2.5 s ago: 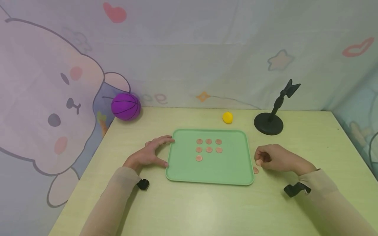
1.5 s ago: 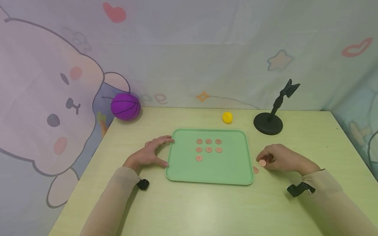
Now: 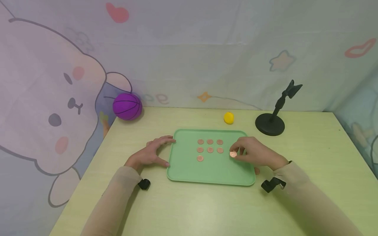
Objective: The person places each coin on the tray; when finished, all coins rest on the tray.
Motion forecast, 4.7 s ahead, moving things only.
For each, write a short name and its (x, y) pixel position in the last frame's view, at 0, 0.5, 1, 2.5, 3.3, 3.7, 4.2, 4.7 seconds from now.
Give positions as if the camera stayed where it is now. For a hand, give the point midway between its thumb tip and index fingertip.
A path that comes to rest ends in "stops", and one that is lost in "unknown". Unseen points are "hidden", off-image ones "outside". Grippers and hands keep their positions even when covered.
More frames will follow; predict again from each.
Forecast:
copper coin: (233, 154) (221, 158) (217, 159) (211, 159) stops
right hand: (228, 153) (217, 156) (213, 158) (209, 157) (225, 150) (240, 151) (253, 158) (250, 166)

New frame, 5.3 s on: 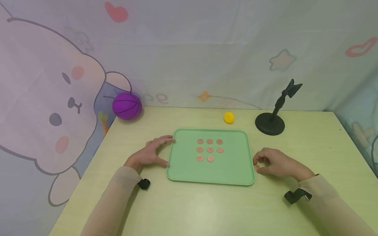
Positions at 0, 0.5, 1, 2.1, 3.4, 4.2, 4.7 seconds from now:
copper coin: (257, 168) (257, 168) (259, 167) (261, 164) (259, 156) (244, 157) (234, 158)
right hand: (250, 165) (250, 165) (252, 165) (253, 161) (252, 155) (238, 156) (229, 158)

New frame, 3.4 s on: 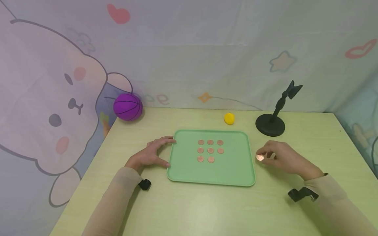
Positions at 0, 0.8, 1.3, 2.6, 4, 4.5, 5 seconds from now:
copper coin: (260, 157) (244, 158) (234, 159) (221, 160) stops
right hand: (252, 155) (238, 156) (230, 158) (217, 157) (220, 157) (244, 148) (249, 158)

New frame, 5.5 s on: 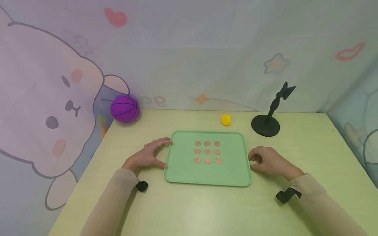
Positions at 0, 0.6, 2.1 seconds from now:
copper coin: (208, 160) (203, 158) (194, 158)
copper coin: (218, 161) (213, 159) (204, 158)
green plastic tray: (208, 158) (202, 156) (194, 156)
left hand: (170, 153) (167, 151) (158, 152)

